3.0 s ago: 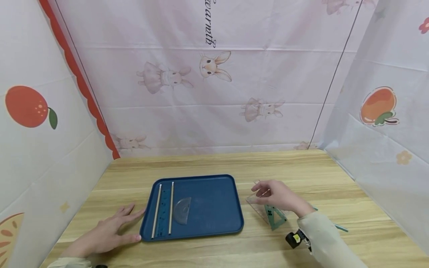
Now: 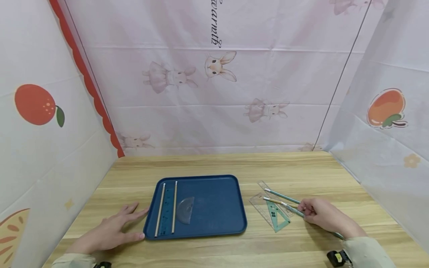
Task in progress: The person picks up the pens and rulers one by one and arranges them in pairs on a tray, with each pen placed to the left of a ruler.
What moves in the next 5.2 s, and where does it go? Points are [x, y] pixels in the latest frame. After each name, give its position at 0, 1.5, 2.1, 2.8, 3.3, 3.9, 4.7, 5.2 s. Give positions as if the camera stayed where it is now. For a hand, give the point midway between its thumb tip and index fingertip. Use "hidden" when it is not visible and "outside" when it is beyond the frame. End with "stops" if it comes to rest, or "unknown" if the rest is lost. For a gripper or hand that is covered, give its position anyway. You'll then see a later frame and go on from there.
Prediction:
teal pencil: [305, 217] [287, 208] [273, 203] [258, 198] [247, 197] [238, 196] [225, 196] [218, 197]
right hand: [299, 215] [272, 193] [262, 187] [249, 183] [241, 182] [232, 180] [219, 182] [213, 183]

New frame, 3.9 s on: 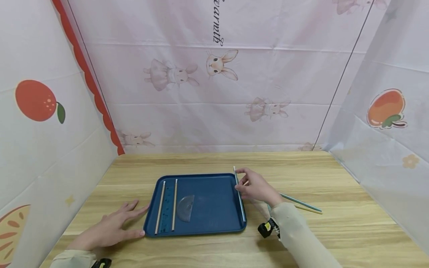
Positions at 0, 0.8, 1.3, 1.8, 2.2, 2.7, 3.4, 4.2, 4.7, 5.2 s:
teal pencil: [239, 194] [226, 194] [219, 195] [212, 197] [206, 198] [200, 200] [196, 203] stops
right hand: [233, 179] [219, 180] [213, 182] [207, 183] [201, 184] [195, 186] [193, 189] [193, 189] [193, 190] [196, 191]

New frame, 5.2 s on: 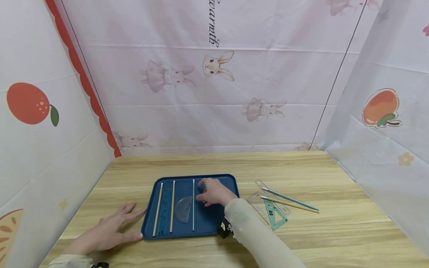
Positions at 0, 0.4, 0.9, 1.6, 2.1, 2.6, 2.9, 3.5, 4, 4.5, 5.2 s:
right hand: [194, 192] [197, 192] [204, 190] [212, 189] [222, 190] [232, 193] [238, 194] [248, 197] [254, 200] stops

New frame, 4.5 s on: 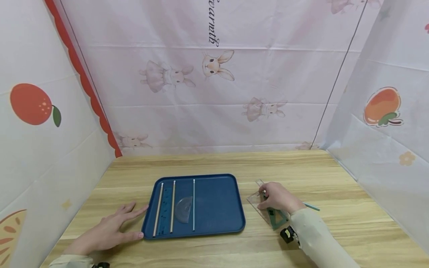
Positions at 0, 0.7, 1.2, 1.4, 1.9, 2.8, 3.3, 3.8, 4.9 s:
clear triangle ruler: [259, 206] [256, 206] [256, 208] [256, 208] [259, 205] [255, 193] [246, 191] [234, 192] [211, 190]
right hand: [255, 199] [252, 200] [253, 202] [253, 202] [254, 196] [252, 184] [244, 181] [234, 179] [214, 180]

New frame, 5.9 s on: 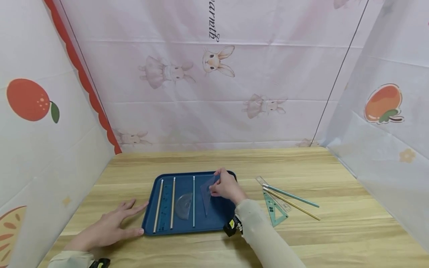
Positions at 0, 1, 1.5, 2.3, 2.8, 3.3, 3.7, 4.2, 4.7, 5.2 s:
right hand: [209, 181] [207, 182] [206, 184] [205, 186] [204, 186] [205, 186] [208, 185] [215, 185] [227, 185] [237, 186]

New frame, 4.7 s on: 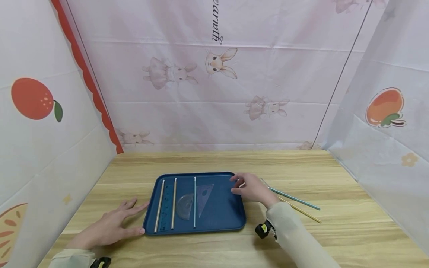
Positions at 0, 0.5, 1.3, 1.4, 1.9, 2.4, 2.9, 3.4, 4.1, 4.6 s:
yellow pencil: [293, 206] [293, 206] [293, 206] [293, 206] [293, 206] [293, 206] [290, 204] [291, 204] [290, 202] [285, 200]
right hand: [228, 186] [238, 187] [256, 188] [257, 188] [267, 190] [278, 195] [281, 201] [283, 202] [281, 198] [276, 190]

